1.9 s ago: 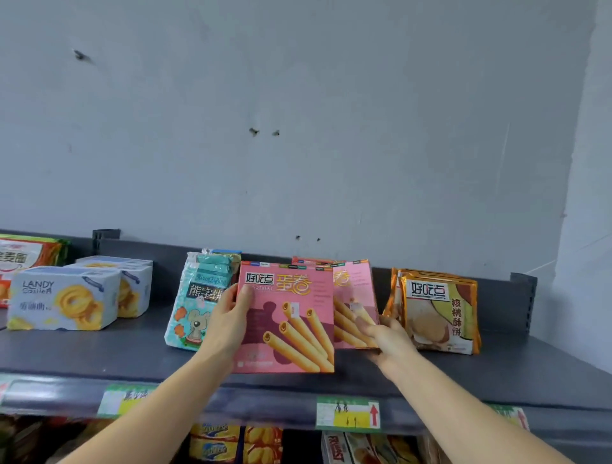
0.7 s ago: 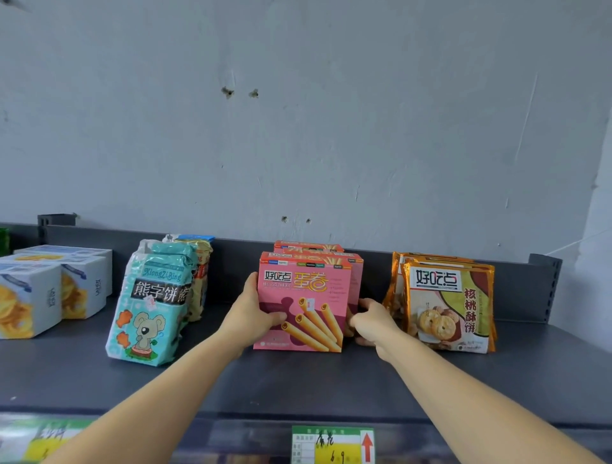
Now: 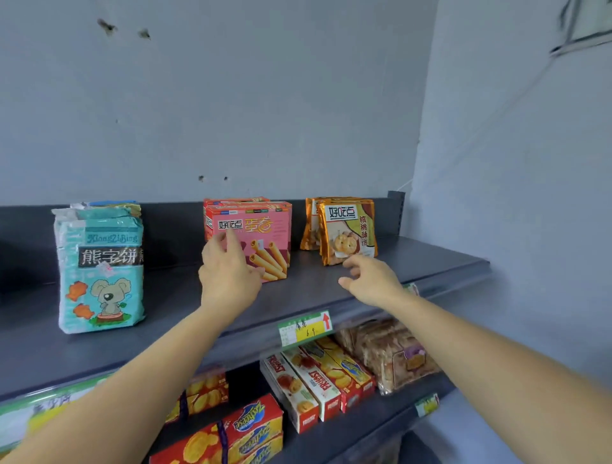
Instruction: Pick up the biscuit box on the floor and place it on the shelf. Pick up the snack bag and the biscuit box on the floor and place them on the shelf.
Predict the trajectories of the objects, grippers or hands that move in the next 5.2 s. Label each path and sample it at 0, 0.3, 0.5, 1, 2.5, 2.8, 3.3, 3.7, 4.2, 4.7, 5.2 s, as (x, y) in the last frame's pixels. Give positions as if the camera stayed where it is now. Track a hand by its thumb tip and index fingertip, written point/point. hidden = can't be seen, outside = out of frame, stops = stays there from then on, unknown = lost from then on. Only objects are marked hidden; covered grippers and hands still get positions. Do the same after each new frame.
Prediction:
left hand: (260, 269)/(235, 238) (350, 310)/(340, 273) (432, 380)/(432, 340) unknown
right hand: (338, 275)/(343, 260) (431, 338)/(434, 312) (563, 429)/(562, 392) unknown

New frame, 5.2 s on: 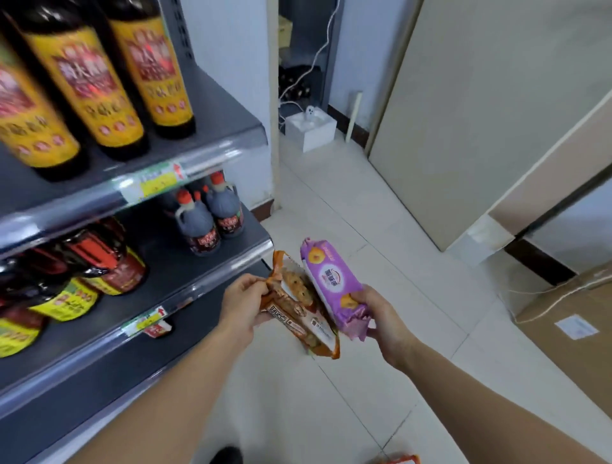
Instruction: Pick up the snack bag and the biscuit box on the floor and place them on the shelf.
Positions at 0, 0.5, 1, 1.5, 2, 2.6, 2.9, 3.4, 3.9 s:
orange walnut cookie bag: (300, 306) (148, 284) hidden hidden hidden hidden hidden hidden hidden
purple ring biscuit pack: (335, 287) (184, 186) hidden hidden hidden hidden hidden hidden hidden
left hand: (265, 291)/(269, 286) (57, 252)/(55, 233) unknown
right hand: (348, 298)/(339, 293) (188, 261)/(194, 179) unknown

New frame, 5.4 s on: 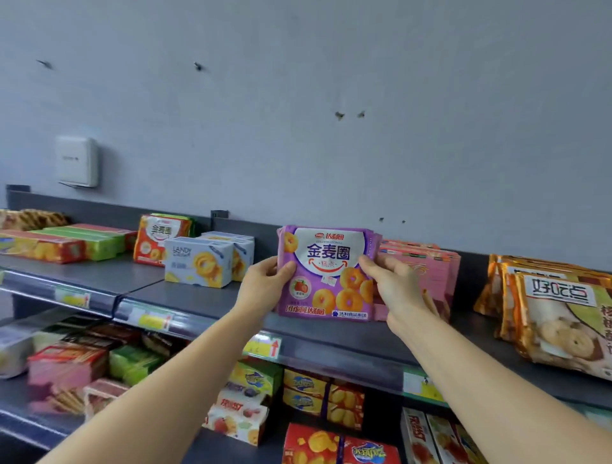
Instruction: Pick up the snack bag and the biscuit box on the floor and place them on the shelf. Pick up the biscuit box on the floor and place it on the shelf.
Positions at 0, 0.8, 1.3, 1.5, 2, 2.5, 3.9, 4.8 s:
purple ring biscuit pack: (327, 274) (97, 249) (109, 237) (120, 238) (117, 237) (105, 237) hidden hidden
left hand: (295, 260)/(297, 263) (67, 237)/(75, 238) (93, 231)/(94, 225) (110, 235)/(113, 228) (121, 239)/(116, 217) (160, 244)/(175, 230) unknown
right hand: (358, 256)/(358, 257) (139, 236)/(141, 235) (143, 227)/(145, 225) (153, 230)/(157, 228) (150, 239)/(165, 229) (174, 258)/(192, 247) unknown

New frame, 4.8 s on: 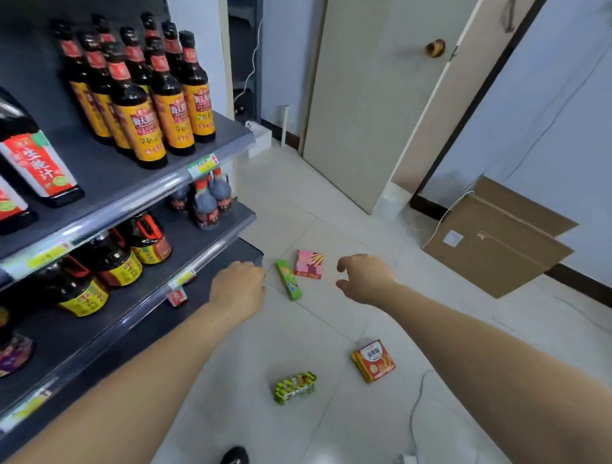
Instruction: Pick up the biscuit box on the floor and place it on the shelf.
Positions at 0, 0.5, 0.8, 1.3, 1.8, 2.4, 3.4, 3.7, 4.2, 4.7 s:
long green Zecheese biscuit box: (288, 278) (288, 278) (288, 278) (288, 278) (288, 278) (288, 285) (291, 218) (286, 183) (255, 155) (108, 214)
pink egg roll box: (309, 264) (309, 264) (309, 264) (309, 264) (309, 264) (315, 296) (320, 241) (320, 202) (288, 167) (179, 168)
left hand: (262, 281)/(259, 277) (288, 243)/(287, 242) (298, 245)/(295, 246) (296, 274)/(289, 276) (304, 290)/(282, 281) (285, 303)/(275, 296) (294, 236)/(285, 232) (290, 190)/(281, 190) (274, 160)/(252, 166) (137, 201)/(83, 175)
right hand: (337, 277)/(339, 267) (342, 241)/(343, 237) (343, 238)/(343, 235) (322, 266)/(323, 261) (313, 282)/(313, 265) (311, 289)/(319, 284) (325, 220)/(326, 219) (330, 173)/(327, 172) (303, 122)/(297, 122) (190, 95)/(164, 94)

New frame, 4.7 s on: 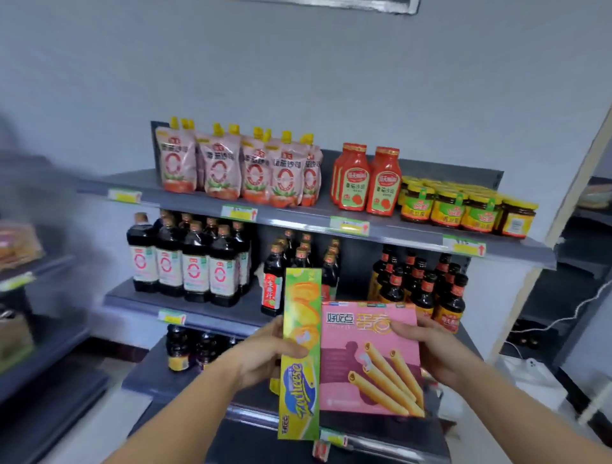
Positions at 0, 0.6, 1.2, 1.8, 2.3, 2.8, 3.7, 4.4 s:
long green Zecheese biscuit box: (301, 354) (12, 330) outside outside outside hidden hidden hidden
pink egg roll box: (371, 358) (161, 312) (1, 263) outside outside outside hidden hidden
left hand: (308, 362)/(309, 328) (26, 303)/(52, 280) outside outside outside unknown
right hand: (385, 330)/(383, 315) (137, 275)/(172, 254) outside/(20, 208) outside outside outside unknown

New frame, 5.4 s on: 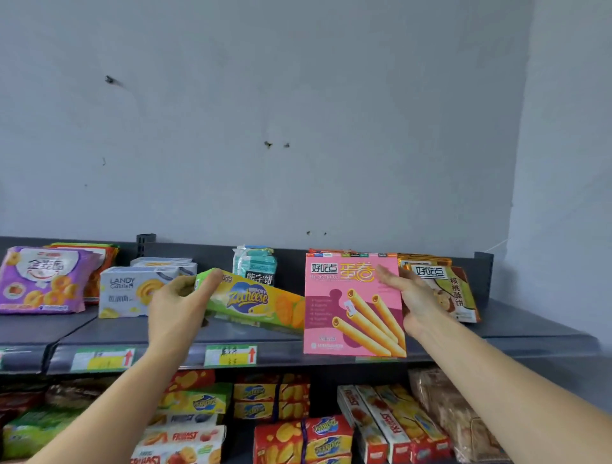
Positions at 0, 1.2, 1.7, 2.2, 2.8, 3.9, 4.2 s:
long green Zecheese biscuit box: (252, 301) (289, 303) (282, 310) (253, 312) (265, 312) (30, 315) outside
pink egg roll box: (354, 305) (358, 294) (355, 295) (350, 296) (359, 295) (281, 288) hidden
left hand: (221, 268)/(217, 285) (238, 281)/(244, 290) (225, 294)/(232, 302) (187, 297)/(194, 308) (198, 296)/(206, 307) outside outside
right hand: (371, 270)/(379, 265) (377, 276)/(380, 268) (357, 277)/(379, 254) (356, 283)/(385, 263) (371, 291)/(382, 278) (110, 290)/(117, 281) outside/(12, 281)

